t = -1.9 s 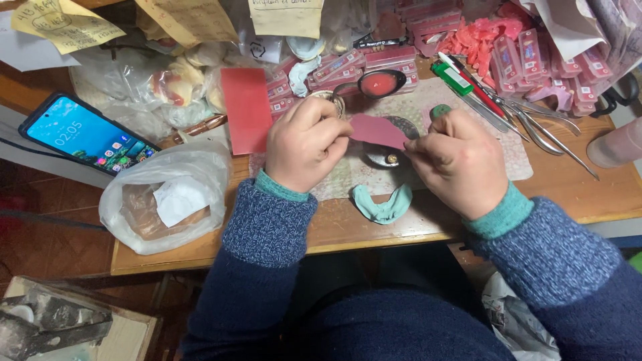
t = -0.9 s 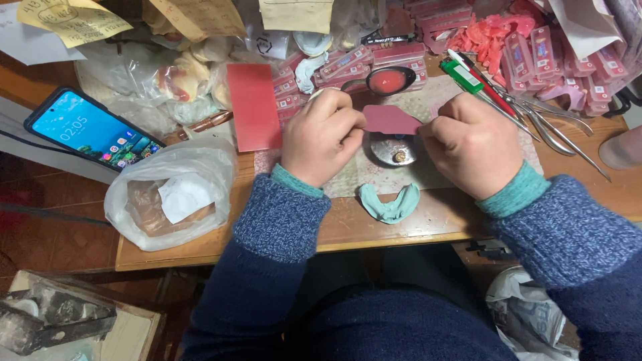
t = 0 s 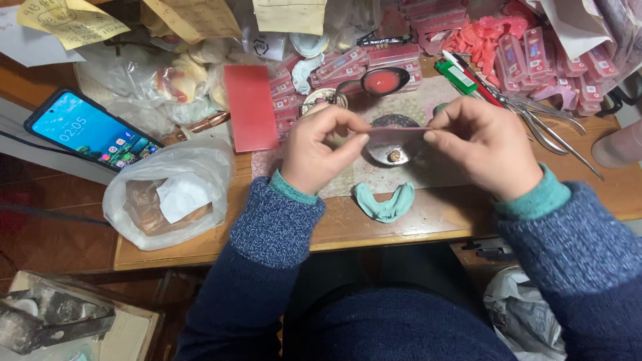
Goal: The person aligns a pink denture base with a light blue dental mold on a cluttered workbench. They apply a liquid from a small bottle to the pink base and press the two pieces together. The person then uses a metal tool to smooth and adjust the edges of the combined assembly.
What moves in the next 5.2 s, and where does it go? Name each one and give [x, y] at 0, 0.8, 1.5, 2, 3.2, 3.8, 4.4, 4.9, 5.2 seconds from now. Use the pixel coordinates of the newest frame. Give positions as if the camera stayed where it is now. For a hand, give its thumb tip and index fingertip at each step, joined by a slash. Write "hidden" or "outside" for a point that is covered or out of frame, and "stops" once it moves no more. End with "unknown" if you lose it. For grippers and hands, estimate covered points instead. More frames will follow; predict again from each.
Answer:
pink wax sheet: [397, 131] [383, 132] [412, 135] [401, 125] [383, 135] [379, 131] [411, 133] [407, 124] [386, 125]
left hand: [363, 139]/[357, 131] [355, 126]/[351, 101] [375, 148]/[376, 139] [365, 143]/[368, 136] [355, 126]/[348, 111] [351, 123]/[349, 97] [370, 141]/[371, 131] [371, 143]/[373, 138] [353, 132]/[352, 125]
right hand: [431, 137]/[436, 130] [422, 131]/[426, 103] [452, 135]/[453, 127] [436, 132]/[443, 126] [420, 124]/[422, 119] [415, 134]/[420, 107] [446, 133]/[450, 125] [447, 122]/[453, 118] [420, 138]/[429, 133]

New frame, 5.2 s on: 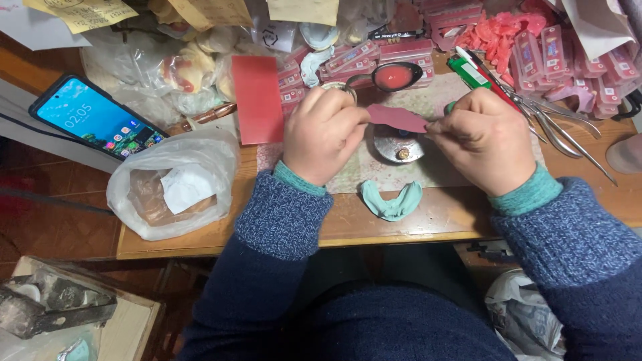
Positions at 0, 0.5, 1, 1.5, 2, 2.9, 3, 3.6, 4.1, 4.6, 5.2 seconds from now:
pink wax sheet: [397, 118] [390, 132] [388, 137] [408, 125] [431, 123] [390, 130] [385, 133] [385, 125] [422, 128] [412, 137] [394, 199]
left hand: [363, 125]/[363, 118] [364, 118]/[356, 103] [362, 119]/[355, 103] [375, 127]/[377, 112] [393, 144]/[395, 138] [359, 120]/[353, 110] [358, 118]/[351, 103] [355, 113]/[348, 90] [381, 138]/[379, 128] [373, 141]/[365, 135] [370, 184]/[363, 173]
right hand: [431, 133]/[441, 128] [428, 122]/[438, 105] [424, 126]/[440, 110] [442, 128]/[447, 120] [472, 111]/[477, 107] [424, 130]/[425, 121] [422, 127]/[425, 115] [423, 134]/[425, 94] [463, 121]/[468, 119] [461, 139]/[467, 132] [423, 189]/[422, 181]

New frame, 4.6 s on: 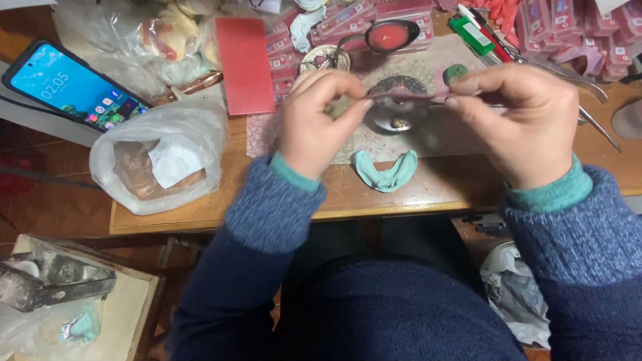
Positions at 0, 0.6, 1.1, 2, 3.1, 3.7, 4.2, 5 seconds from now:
pink wax sheet: [406, 98] [388, 167] [386, 171] [385, 174] [391, 183] stops
left hand: [365, 105]/[355, 99] [363, 152]/[355, 141] [361, 160]/[358, 150] [374, 161]/[360, 159] [374, 167]/[365, 160] [387, 192]/[374, 150] [391, 207]/[390, 183] [395, 193]/[397, 180]
right hand: [459, 98]/[465, 90] [419, 156]/[418, 148] [412, 165]/[417, 156] [394, 161]/[418, 161] [405, 166]/[419, 157] [408, 157]/[419, 155] [404, 162]/[410, 159] [406, 159]/[414, 163]

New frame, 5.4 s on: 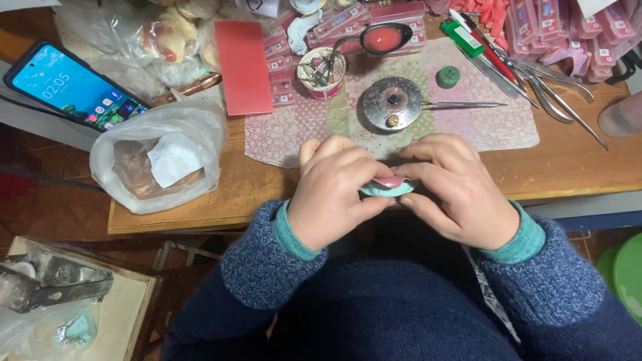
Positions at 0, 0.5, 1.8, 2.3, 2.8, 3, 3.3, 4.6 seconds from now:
pink wax sheet: [389, 182] [386, 177] [397, 200] [408, 193] [408, 207] [409, 210] [404, 210] [388, 191]
light blue dental mold: [387, 189] [384, 186] [393, 188] [401, 183] [407, 200] [407, 204] [404, 202] [390, 177]
left hand: [390, 201]/[384, 181] [391, 204]/[385, 180] [377, 194]/[379, 170] [390, 195]/[376, 169] [392, 211]/[380, 195] [393, 212]/[382, 198] [391, 212]/[381, 194] [372, 168]/[367, 165]
right hand: [405, 196]/[398, 167] [399, 194]/[396, 171] [413, 198]/[405, 197] [402, 205]/[400, 166] [411, 209]/[412, 187] [415, 204]/[419, 187] [418, 198]/[421, 192] [404, 166]/[420, 180]

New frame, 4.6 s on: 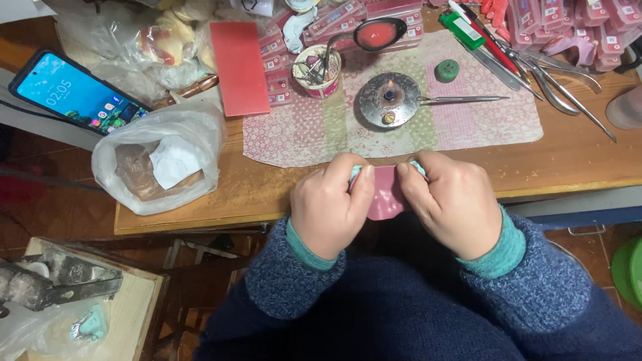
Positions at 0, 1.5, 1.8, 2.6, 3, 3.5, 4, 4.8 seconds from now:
pink wax sheet: [385, 192] [388, 181] [392, 183] [392, 201] [391, 184] [380, 175] [366, 155] [361, 160]
light blue dental mold: [387, 178] [388, 193] [392, 197] [387, 188] [387, 173] [375, 162] [354, 147] [349, 152]
small plastic bottle with nozzle: [626, 110] [626, 110] [626, 110] [626, 110] [626, 110] [626, 110] [556, 146] [423, 182]
left hand: [368, 169]/[363, 166] [391, 213]/[384, 173] [392, 217]/[373, 189] [371, 188]/[376, 183] [373, 176]/[362, 168] [360, 166]/[354, 156] [343, 149]/[338, 141] [336, 152]/[332, 143]
right hand: [401, 167]/[418, 180] [398, 206]/[402, 182] [402, 204]/[409, 182] [415, 197]/[401, 198] [421, 182]/[420, 147] [636, 135]/outside [515, 165]/[568, 136] [412, 195]/[429, 163]

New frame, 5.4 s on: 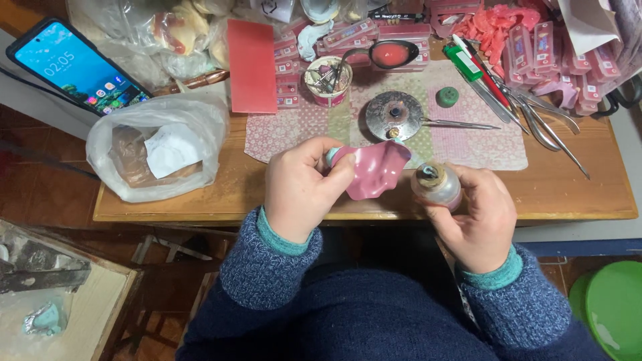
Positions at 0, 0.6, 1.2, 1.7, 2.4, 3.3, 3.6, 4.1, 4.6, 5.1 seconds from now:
pink wax sheet: [373, 168] [370, 181] [371, 187] [370, 192] [378, 184] [386, 206] [392, 198] [402, 204] [384, 193] [383, 188]
light blue dental mold: [364, 158] [365, 170] [369, 175] [367, 180] [368, 174] [385, 193] [393, 183] [388, 194] [383, 205] [378, 201]
small plastic bottle with nozzle: [436, 187] [631, 146] outside [616, 144] stops
long thin metal tool: [560, 143] [560, 143] [560, 143] [547, 137] [519, 114] [508, 125] stops
left hand: [350, 161]/[345, 153] [352, 169]/[350, 163] [353, 175]/[349, 165] [352, 181]/[348, 171] [358, 173]/[352, 163] [379, 190]/[369, 176] [384, 181]/[373, 133] [375, 213]/[388, 201] [376, 218]/[376, 191] [383, 217]/[373, 189]
right hand: [425, 196]/[446, 173] [563, 159]/[614, 141] [601, 149]/outside [562, 174]/[562, 181] [525, 138]/[532, 141] [413, 214]/[409, 201] [418, 208]/[413, 194] [428, 205]/[420, 199] [398, 219]/[404, 189] [400, 209]/[413, 189]

